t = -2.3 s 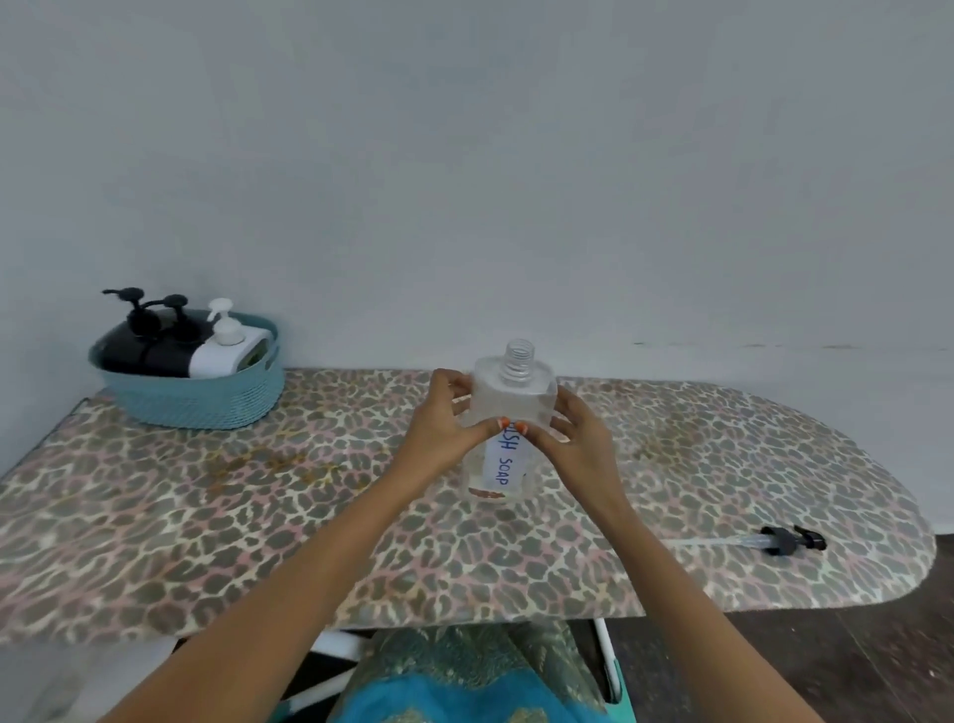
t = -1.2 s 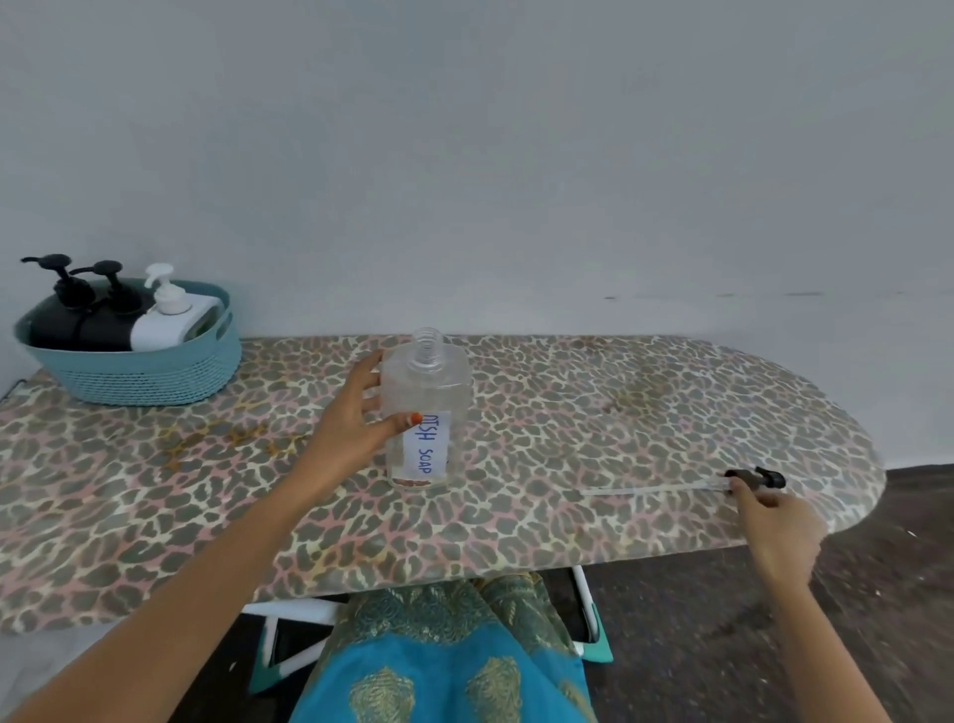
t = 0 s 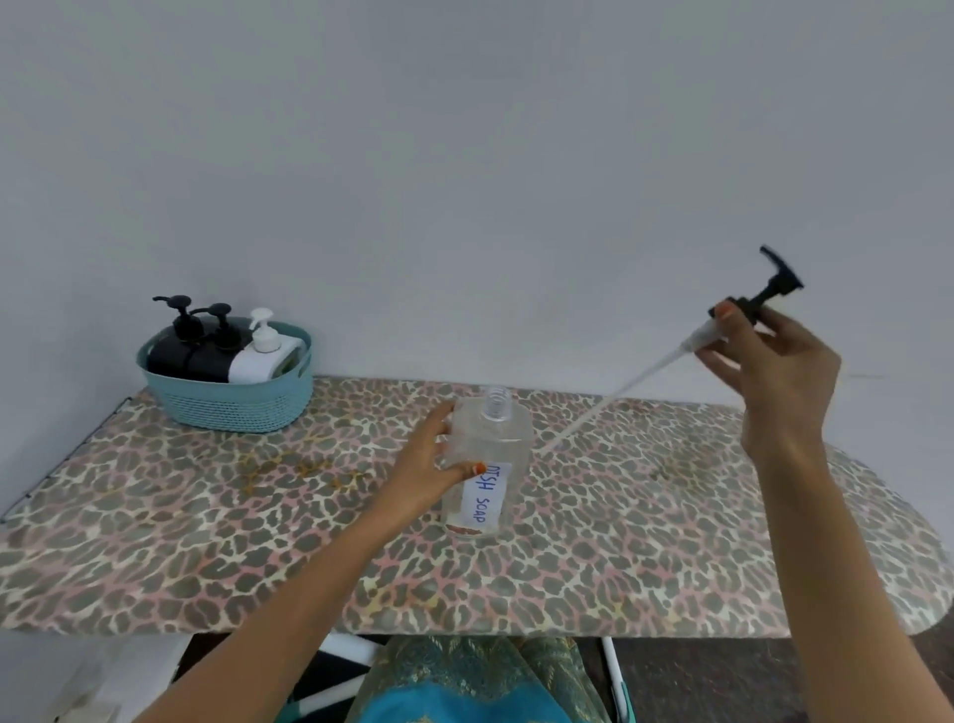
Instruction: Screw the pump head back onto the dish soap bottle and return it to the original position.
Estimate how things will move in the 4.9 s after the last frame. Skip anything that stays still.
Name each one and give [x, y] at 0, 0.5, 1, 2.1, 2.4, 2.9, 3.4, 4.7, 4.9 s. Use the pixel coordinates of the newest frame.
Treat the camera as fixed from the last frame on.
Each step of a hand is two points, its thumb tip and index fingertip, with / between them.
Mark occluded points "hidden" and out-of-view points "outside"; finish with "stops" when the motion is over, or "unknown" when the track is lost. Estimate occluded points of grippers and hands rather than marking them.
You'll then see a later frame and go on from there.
black pump head with tube: [736, 313] [628, 220] [496, 362] [496, 388] stops
right hand: [717, 302]/[729, 297] [607, 227]/[625, 205] [485, 374]/[496, 342] [473, 402]/[508, 377] [494, 405]/[493, 367] [489, 400]/[490, 365] [495, 397]/[500, 356] [481, 405]/[485, 372] [469, 397]/[507, 381]

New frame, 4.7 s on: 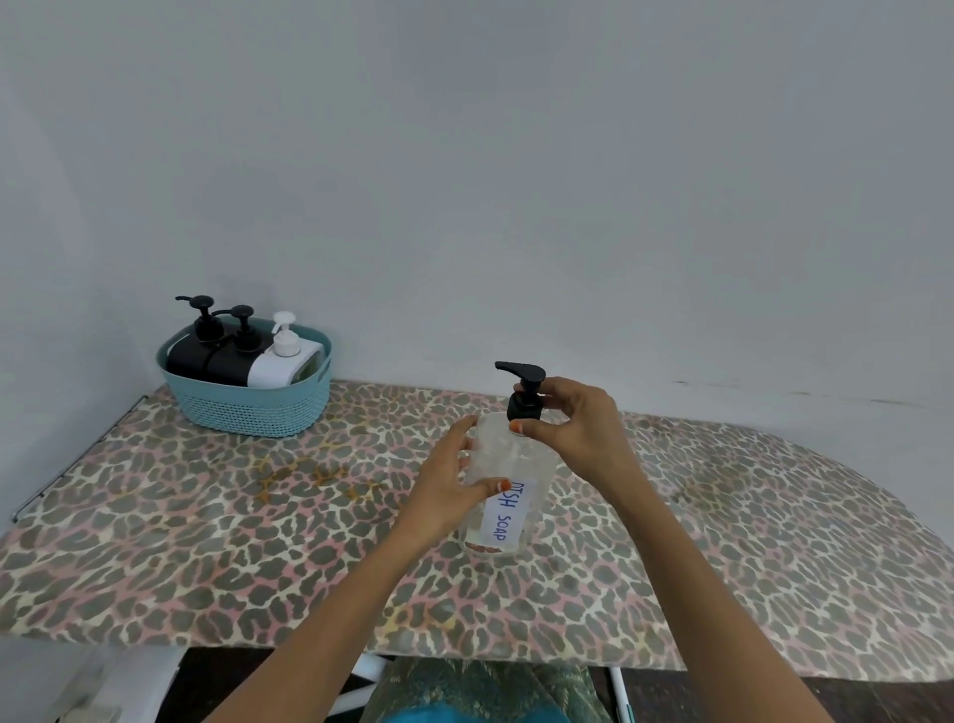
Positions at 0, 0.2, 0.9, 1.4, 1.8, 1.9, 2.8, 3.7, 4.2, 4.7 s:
right hand: [510, 423]/[514, 388] [497, 414]/[539, 400] [521, 414]/[527, 381] [524, 416]/[528, 381] [500, 415]/[542, 390] [504, 418]/[532, 376] [499, 410]/[539, 395] [521, 416]/[524, 381] [513, 412]/[533, 363] [507, 416]/[536, 392]

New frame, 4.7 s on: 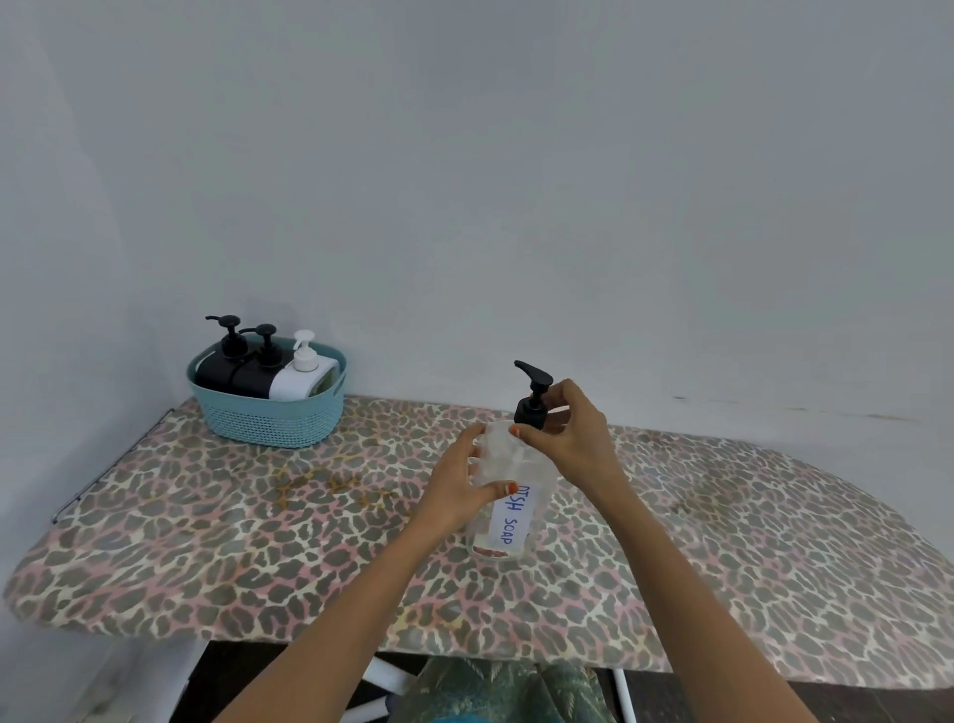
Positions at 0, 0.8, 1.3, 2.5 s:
clear dish soap bottle: [514, 489] [552, 448] [634, 417] [669, 397]
black pump head with tube: [531, 413] [565, 373] [654, 353] [685, 347]
left hand: [521, 480]/[489, 420] [558, 436]/[533, 387] [644, 408]/[618, 366] [670, 380]/[636, 341]
right hand: [510, 424]/[537, 402] [559, 422]/[567, 378] [645, 394]/[656, 360] [683, 390]/[714, 356]

